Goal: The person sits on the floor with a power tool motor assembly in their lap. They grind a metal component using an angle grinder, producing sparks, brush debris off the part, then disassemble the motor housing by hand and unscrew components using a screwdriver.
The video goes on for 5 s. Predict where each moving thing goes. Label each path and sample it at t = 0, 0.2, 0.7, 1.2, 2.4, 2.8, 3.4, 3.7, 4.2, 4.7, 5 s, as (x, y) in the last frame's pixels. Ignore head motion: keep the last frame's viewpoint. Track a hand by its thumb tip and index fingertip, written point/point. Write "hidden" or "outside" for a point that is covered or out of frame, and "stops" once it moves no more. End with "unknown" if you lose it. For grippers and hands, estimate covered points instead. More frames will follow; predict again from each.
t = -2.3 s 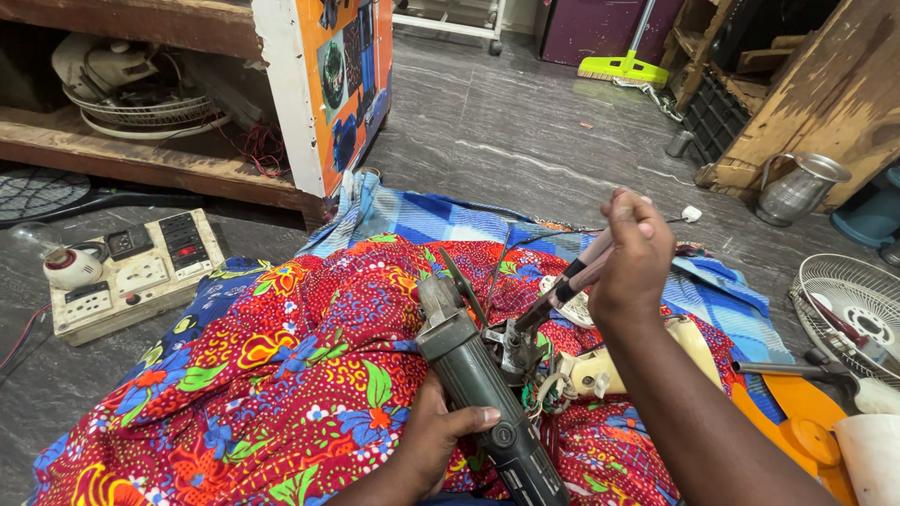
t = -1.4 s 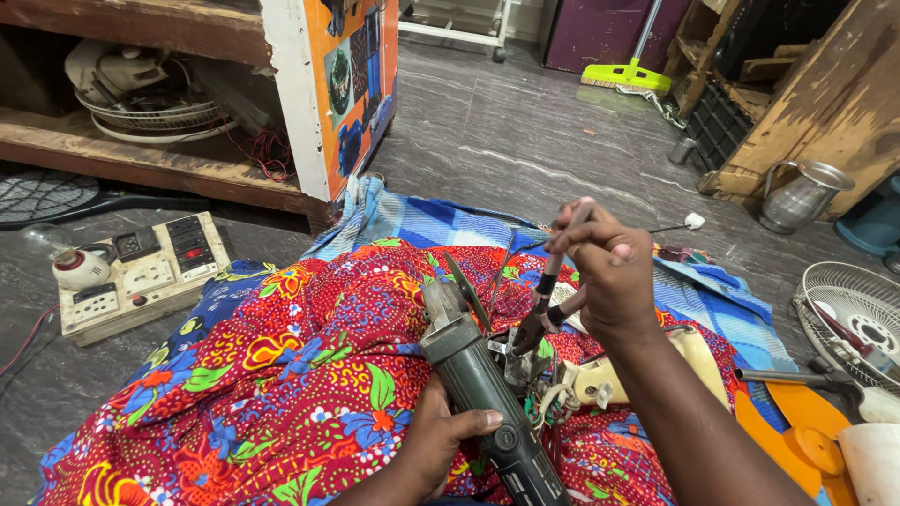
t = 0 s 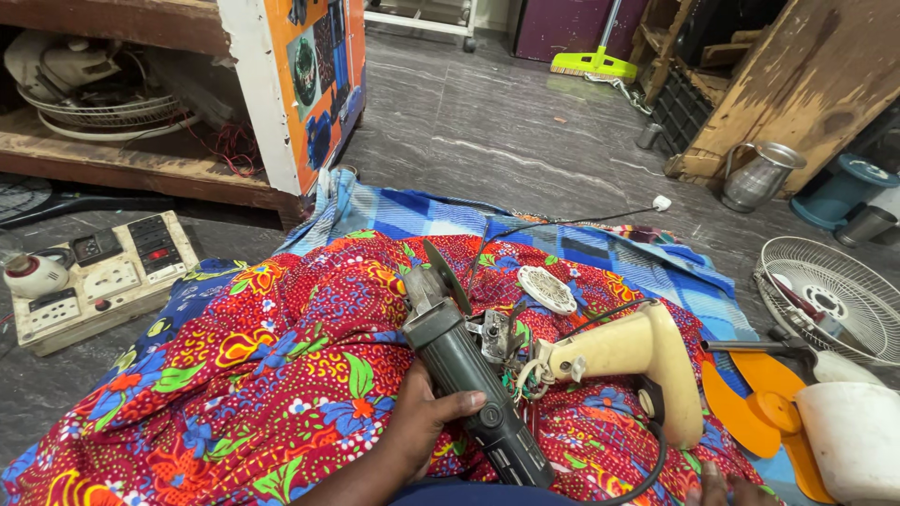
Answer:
dark green angle grinder: (463, 372) (463, 371) (503, 378) (492, 384) stops
pink-handled pliers: (710, 488) (709, 491) outside stops
left hand: (479, 397)/(462, 354) (482, 396)/(463, 350) (503, 419)/(504, 375) (488, 423)/(493, 389) (491, 418)/(493, 382) (488, 418)/(491, 378) (491, 417)/(493, 379) (493, 415)/(495, 381) (491, 416)/(493, 373) (493, 420)/(495, 381) (494, 419)/(495, 382)
right hand: (697, 457)/(722, 448) (601, 435)/(616, 390) (526, 486)/(518, 397) (515, 488)/(512, 402) (515, 483)/(513, 401) (513, 481)/(518, 400) (515, 482)/(517, 402) (517, 481)/(518, 403) (519, 475)/(523, 394) (522, 482)/(522, 400) (523, 481)/(524, 403)

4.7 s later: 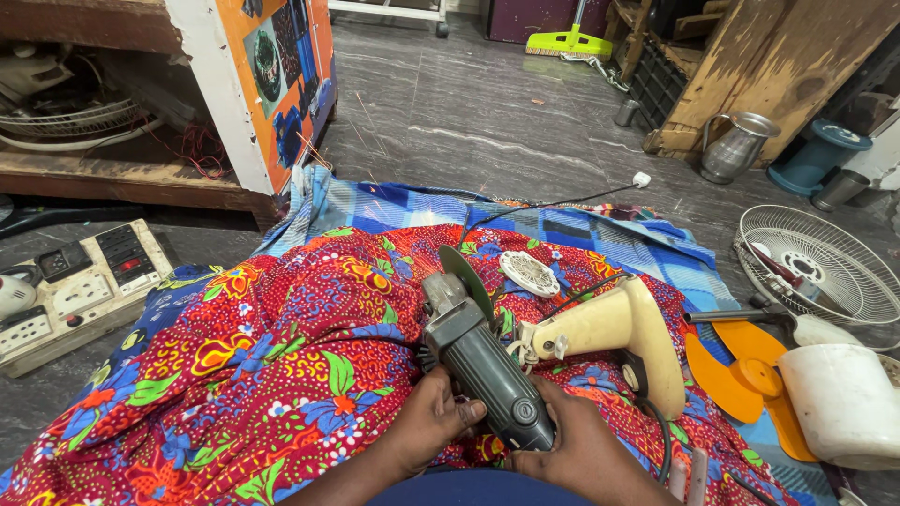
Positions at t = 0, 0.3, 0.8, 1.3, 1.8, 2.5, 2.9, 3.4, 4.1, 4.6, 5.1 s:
dark green angle grinder: (484, 367) (485, 366) (472, 362) (460, 361) (456, 365) stops
pink-handled pliers: (690, 477) (690, 477) (690, 477) (690, 477) (690, 477) (688, 474) (693, 476) (749, 360) (537, 249) (532, 257) (531, 258)
left hand: (484, 406)/(484, 368) (485, 405)/(485, 368) (481, 402)/(478, 351) (485, 399)/(468, 348) (479, 396)/(464, 351) (477, 392)/(462, 348) (479, 394)/(464, 351) stops
right hand: (516, 464)/(512, 384) (516, 464)/(514, 387) (508, 452)/(511, 369) (481, 460)/(497, 356) (512, 450)/(523, 368) (696, 440)/(705, 441) (679, 440)/(678, 449) (848, 304)/(789, 305) (575, 176)/(552, 178) (564, 194)/(543, 191) (557, 193)/(536, 192)

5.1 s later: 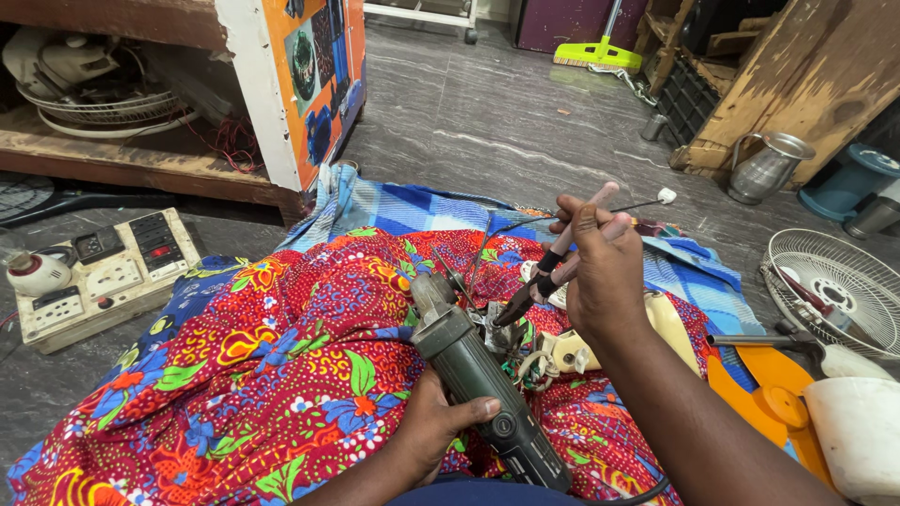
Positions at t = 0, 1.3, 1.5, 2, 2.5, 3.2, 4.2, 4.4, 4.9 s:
pink-handled pliers: (555, 270) (550, 268) (548, 265) (554, 263) (560, 266) (560, 273) (539, 269) (611, 255) (694, 470)
right hand: (584, 205)/(561, 204) (571, 199)/(577, 221) (569, 198)/(565, 202) (585, 215)/(572, 187) (598, 220)/(586, 195) (582, 226)/(591, 200) (574, 231)/(543, 212) (680, 185)/(632, 181) (670, 459)/(677, 455)

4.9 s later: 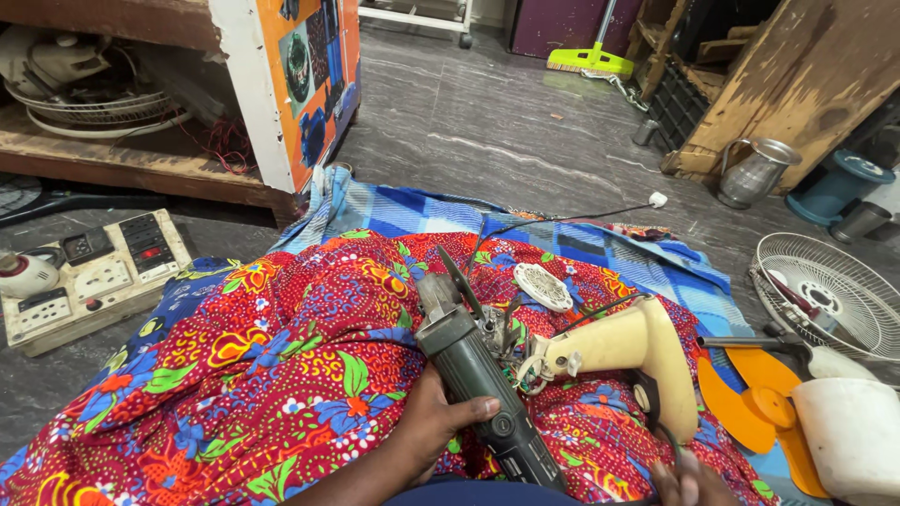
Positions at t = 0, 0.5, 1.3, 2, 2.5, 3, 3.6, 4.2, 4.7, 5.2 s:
dark green angle grinder: (472, 377) (473, 376) (491, 376) (490, 375) (486, 374) (491, 373) (491, 373) (482, 370) (467, 373) (468, 373)
pink-handled pliers: (685, 471) (721, 498) (717, 503) (717, 503) (717, 503) (717, 503) (717, 503) (717, 503) (717, 503) (708, 496)
left hand: (494, 405)/(478, 354) (495, 404)/(480, 356) (498, 413)/(496, 364) (497, 412)/(494, 362) (493, 415)/(488, 362) (497, 411)/(493, 357) (497, 411)/(493, 360) (496, 412)/(485, 353) (491, 408)/(480, 362) (491, 406)/(479, 360)
right hand: (661, 460)/(669, 456) (688, 476)/(705, 474) (512, 461)/(509, 394) (512, 460)/(510, 395) (512, 463)/(509, 393) (514, 459)/(508, 399) (514, 457)/(510, 398) (507, 460)/(510, 386) (488, 470)/(501, 380) (700, 461)/(716, 501)

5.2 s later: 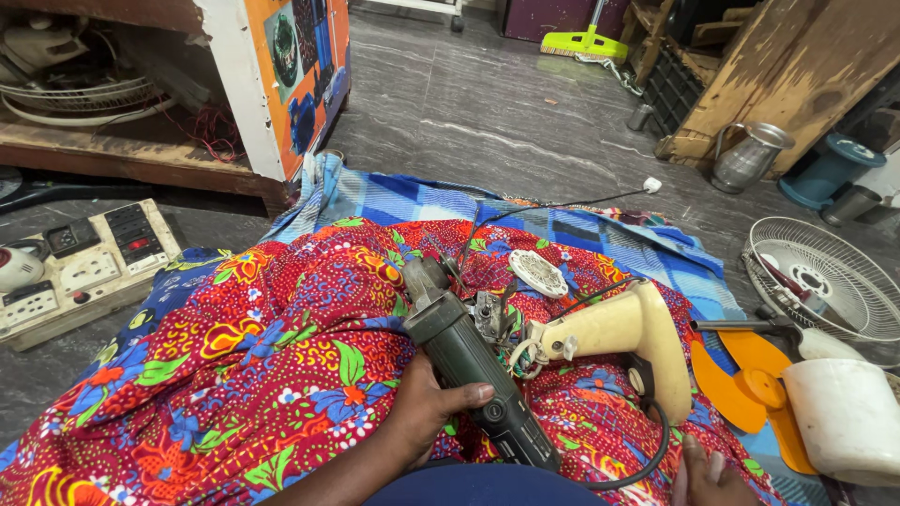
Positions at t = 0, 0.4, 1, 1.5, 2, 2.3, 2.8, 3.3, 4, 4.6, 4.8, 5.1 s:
pink-handled pliers: (699, 475) (768, 471) (567, 246) (540, 256) (528, 261) (516, 259) (691, 253) hidden hidden hidden hidden hidden
right hand: (691, 442)/(707, 479) (763, 431)/(779, 448) (646, 155)/(610, 162) (602, 176)/(577, 172) (563, 205)/(540, 193) (557, 213)/(521, 210) (767, 206)/(706, 201) (694, 459)/(706, 461) (483, 449)/(503, 356) (492, 444)/(505, 361) stops

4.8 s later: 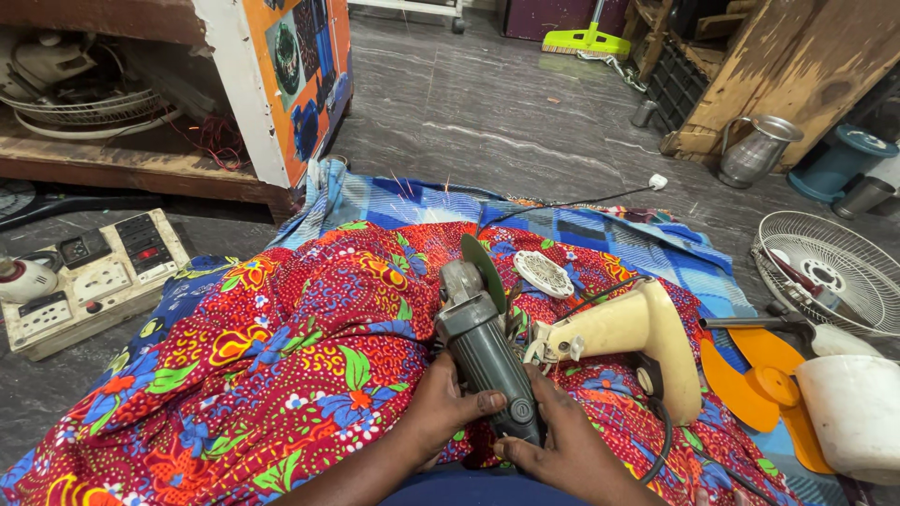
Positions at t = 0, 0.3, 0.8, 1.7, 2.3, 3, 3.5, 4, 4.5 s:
pink-handled pliers: hidden hidden hidden hidden hidden (741, 338) (572, 250) (566, 251) (554, 261)
right hand: (504, 447)/(515, 364) (505, 448)/(514, 366) (505, 448)/(513, 366) (495, 452)/(507, 354) (696, 472)/(726, 470) (718, 265)/(770, 246) (627, 148)/(618, 159) (596, 182)/(585, 161) (580, 198)/(567, 169)

